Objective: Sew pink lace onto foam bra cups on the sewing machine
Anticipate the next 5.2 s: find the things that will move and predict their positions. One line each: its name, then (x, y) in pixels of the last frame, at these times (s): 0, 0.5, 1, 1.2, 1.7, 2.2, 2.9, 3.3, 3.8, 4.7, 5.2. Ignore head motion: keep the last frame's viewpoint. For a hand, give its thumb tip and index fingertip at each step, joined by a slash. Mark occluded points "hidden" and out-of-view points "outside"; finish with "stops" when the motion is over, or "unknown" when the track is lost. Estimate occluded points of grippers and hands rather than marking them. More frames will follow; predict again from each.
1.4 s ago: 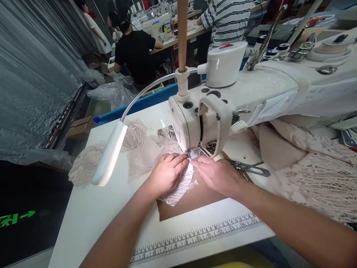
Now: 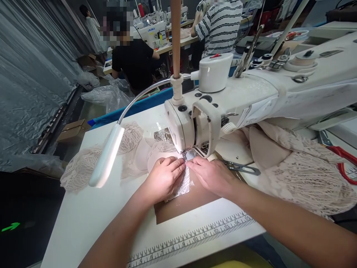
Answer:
foam bra cup with pink lace: (163, 163) (161, 161) (159, 160) (159, 159) (157, 156) (155, 154) (153, 153) (153, 153) (155, 169) (155, 169) (149, 170)
left hand: (183, 175)/(188, 165) (185, 176)/(185, 160) (186, 179)/(187, 164) (185, 177)/(187, 166) (182, 173)/(188, 164) (179, 167)/(184, 160) (179, 168)/(182, 158) (179, 168)/(182, 158) (185, 182)/(181, 173) (176, 188)/(186, 181) (177, 169)/(172, 179)
right hand: (197, 168)/(188, 166) (198, 169)/(190, 169) (199, 180)/(191, 182) (199, 181)/(192, 182) (199, 174)/(191, 174) (198, 167)/(188, 164) (198, 166)/(189, 165) (198, 167)/(189, 165) (200, 165)/(191, 164) (200, 168)/(189, 167) (193, 170)/(186, 169)

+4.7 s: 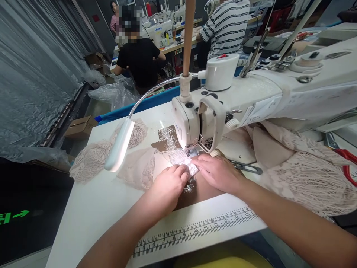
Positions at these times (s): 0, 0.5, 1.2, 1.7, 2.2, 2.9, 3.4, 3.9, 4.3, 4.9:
foam bra cup with pink lace: (159, 164) (154, 164) (155, 163) (156, 161) (155, 156) (145, 155) (143, 156) (140, 161) (143, 167) (140, 165)
left hand: (179, 183)/(189, 176) (180, 164)/(175, 174) (185, 172)/(189, 161) (180, 170)/(187, 162) (175, 162)/(181, 154) (174, 160)/(173, 151) (169, 160)/(173, 154) (164, 165)/(170, 161) (174, 181)/(178, 178) (170, 174)/(168, 170)
right hand: (202, 165)/(192, 164) (196, 166)/(189, 165) (197, 171)/(198, 176) (197, 171)/(194, 171) (195, 166)/(189, 162) (211, 166)/(202, 158) (232, 166)/(225, 163) (232, 164)/(226, 159) (231, 165)/(226, 159) (223, 169)/(223, 160)

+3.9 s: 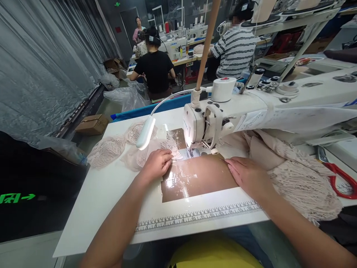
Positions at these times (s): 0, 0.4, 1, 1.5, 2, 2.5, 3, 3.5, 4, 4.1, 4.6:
foam bra cup with pink lace: (150, 154) (153, 159) (149, 159) (148, 159) (149, 159) (152, 159) (152, 160) (158, 163) (159, 161) (159, 161) (161, 158)
left hand: (171, 160)/(176, 158) (178, 174)/(182, 172) (175, 168)/(173, 165) (174, 167)/(173, 164) (174, 173)/(181, 170) (178, 179)/(186, 177) (179, 184)/(187, 177) (186, 173)/(192, 170) (191, 165)/(191, 160) (191, 165)/(191, 158) (191, 160)/(189, 151)
right hand: (230, 165)/(225, 161) (230, 166)/(226, 161) (222, 168)/(222, 162) (196, 162)/(194, 160) (197, 173)/(192, 168) (205, 176)/(204, 179) (197, 164)/(199, 170) (204, 176)/(195, 177) (206, 171)/(196, 171) (206, 169)/(197, 169) (207, 165)/(196, 161)

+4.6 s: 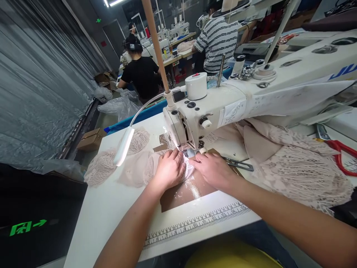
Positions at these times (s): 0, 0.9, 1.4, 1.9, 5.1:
foam bra cup with pink lace: (155, 166) (154, 163) (152, 162) (150, 159) (130, 191)
left hand: (185, 163)/(183, 153) (181, 168)/(188, 162) (178, 165)/(186, 159) (175, 161)/(183, 154) unknown
right hand: (202, 164)/(191, 162) (202, 171)/(194, 173) (198, 168)/(190, 167) (197, 167)/(187, 163) (235, 207)/(221, 203)

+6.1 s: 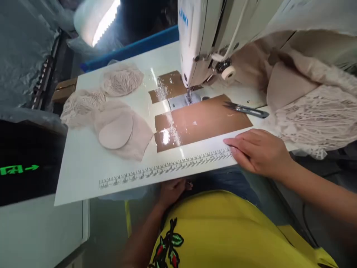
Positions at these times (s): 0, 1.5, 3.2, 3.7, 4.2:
metal bobbin case: (189, 185) (233, 125) (234, 119) stops
left hand: (191, 184)/(194, 180) (237, 128)/(243, 123) unknown
right hand: (232, 150)/(224, 142) (272, 117)/(244, 117) unknown

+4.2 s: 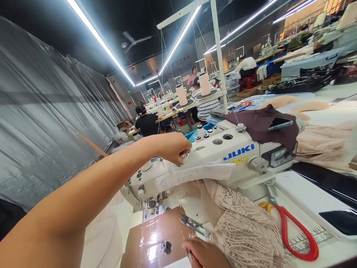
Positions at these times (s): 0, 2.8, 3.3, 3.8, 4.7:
left hand: (177, 157)/(180, 156) (181, 155)/(184, 157) (180, 158)/(183, 156) (182, 159)/(184, 158) (150, 255)/(152, 261)

